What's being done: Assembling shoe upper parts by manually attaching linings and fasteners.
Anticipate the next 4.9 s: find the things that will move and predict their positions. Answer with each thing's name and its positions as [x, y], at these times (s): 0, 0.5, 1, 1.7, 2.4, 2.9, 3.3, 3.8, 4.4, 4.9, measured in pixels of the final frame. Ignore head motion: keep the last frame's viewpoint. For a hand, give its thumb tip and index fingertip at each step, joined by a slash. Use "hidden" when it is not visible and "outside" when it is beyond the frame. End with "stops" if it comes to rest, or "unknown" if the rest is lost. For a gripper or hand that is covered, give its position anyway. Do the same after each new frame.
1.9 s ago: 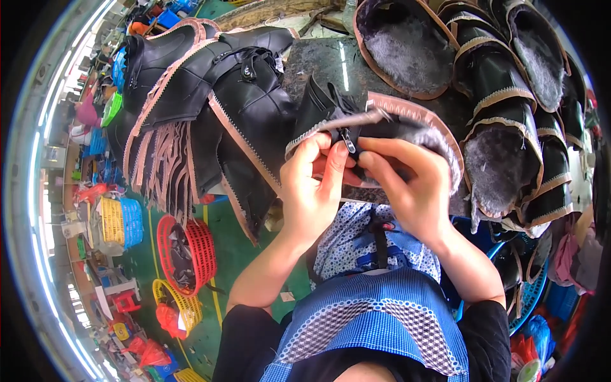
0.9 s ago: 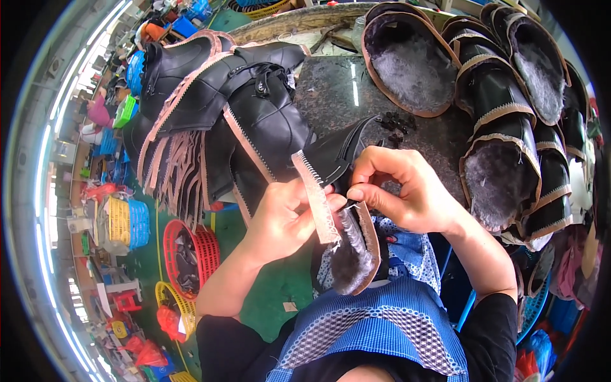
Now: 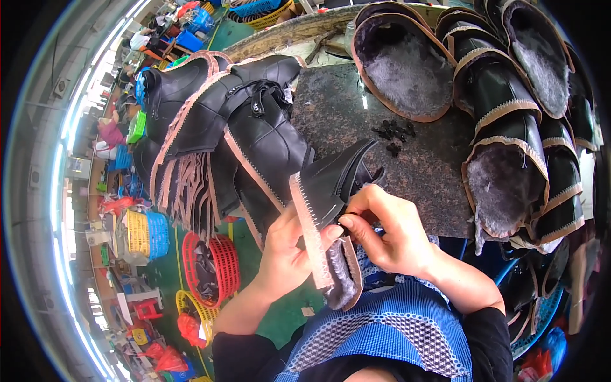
black fur-lined boot upper: [329, 215] [353, 230] [324, 245] [413, 92] [402, 76] stops
black fur-lined boot upper: [212, 105] [212, 105] [212, 105] [212, 105] [204, 117] [208, 115] [278, 138] [273, 135] [296, 133] [309, 138]
small black zipper slider: hidden hidden hidden hidden [361, 154] [393, 115] [400, 124] [358, 198] [424, 185] [388, 189]
left hand: [338, 227]/[336, 206] [355, 282]/[369, 258] [340, 279]/[312, 226] [427, 69]/[424, 77] [204, 119]/[170, 107] [179, 120]/[183, 114] [304, 176]/[282, 175] [354, 205]/[368, 217] [322, 212]/[326, 206] [339, 197]/[330, 191]
right hand: [348, 221]/[357, 217] [395, 171]/[402, 168] [353, 206]/[358, 180] [374, 163]/[366, 146] [376, 156]/[374, 149] [399, 112]/[393, 115] [406, 111]/[397, 116] [362, 200]/[353, 201] [432, 175]/[423, 182] [396, 175]/[389, 179]

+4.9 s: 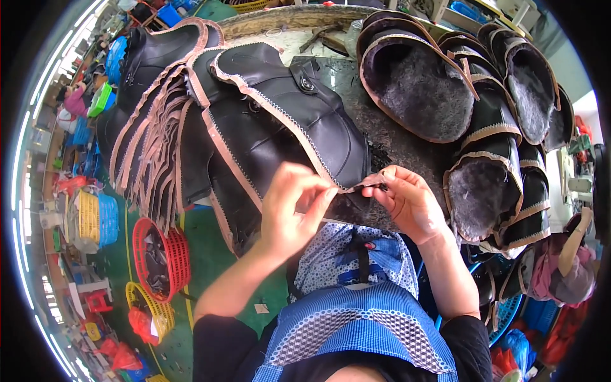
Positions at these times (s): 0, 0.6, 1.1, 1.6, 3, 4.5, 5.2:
black fur-lined boot upper: [305, 124] [318, 114] [335, 104] [335, 105] [317, 119] [317, 184] [323, 186]
small black zipper slider: [380, 186] [388, 179] [405, 182] [402, 177] hidden hidden [324, 207]
left hand: [332, 190]/[325, 182] [364, 188]/[373, 187] [396, 172]/[402, 161] [398, 186]/[404, 174] [254, 83]/[255, 76] [291, 209]/[292, 200] [315, 229]/[321, 222]
right hand: [389, 173]/[382, 177] [405, 162]/[393, 167] [413, 189]/[418, 180] [415, 180]/[421, 173] [376, 127]/[388, 121] [318, 231]/[311, 226] [336, 208]/[324, 208]

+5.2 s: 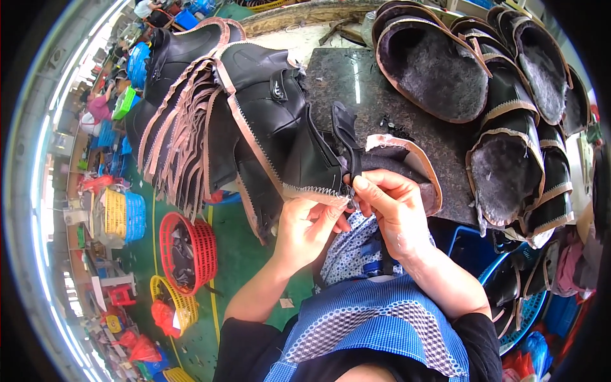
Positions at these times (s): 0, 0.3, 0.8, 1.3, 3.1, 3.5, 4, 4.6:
black fur-lined boot upper: [348, 164] [350, 161] [359, 166] [362, 164] [333, 165] stops
small black zipper slider: [348, 181] [349, 194] [349, 189] hidden hidden hidden hidden hidden
left hand: [340, 205]/[346, 199] [340, 201]/[345, 196] [338, 195]/[336, 193] [347, 192]/[348, 188] [331, 192]/[335, 188] [331, 185]/[332, 180] [339, 195]/[335, 196] [333, 205]/[337, 188]
right hand: [360, 181]/[349, 183] [356, 188]/[348, 187] [358, 192]/[359, 187] [361, 188]/[359, 189] [355, 161]/[363, 167] [351, 170]/[355, 176] [355, 175]/[361, 178] [356, 173]/[363, 177]

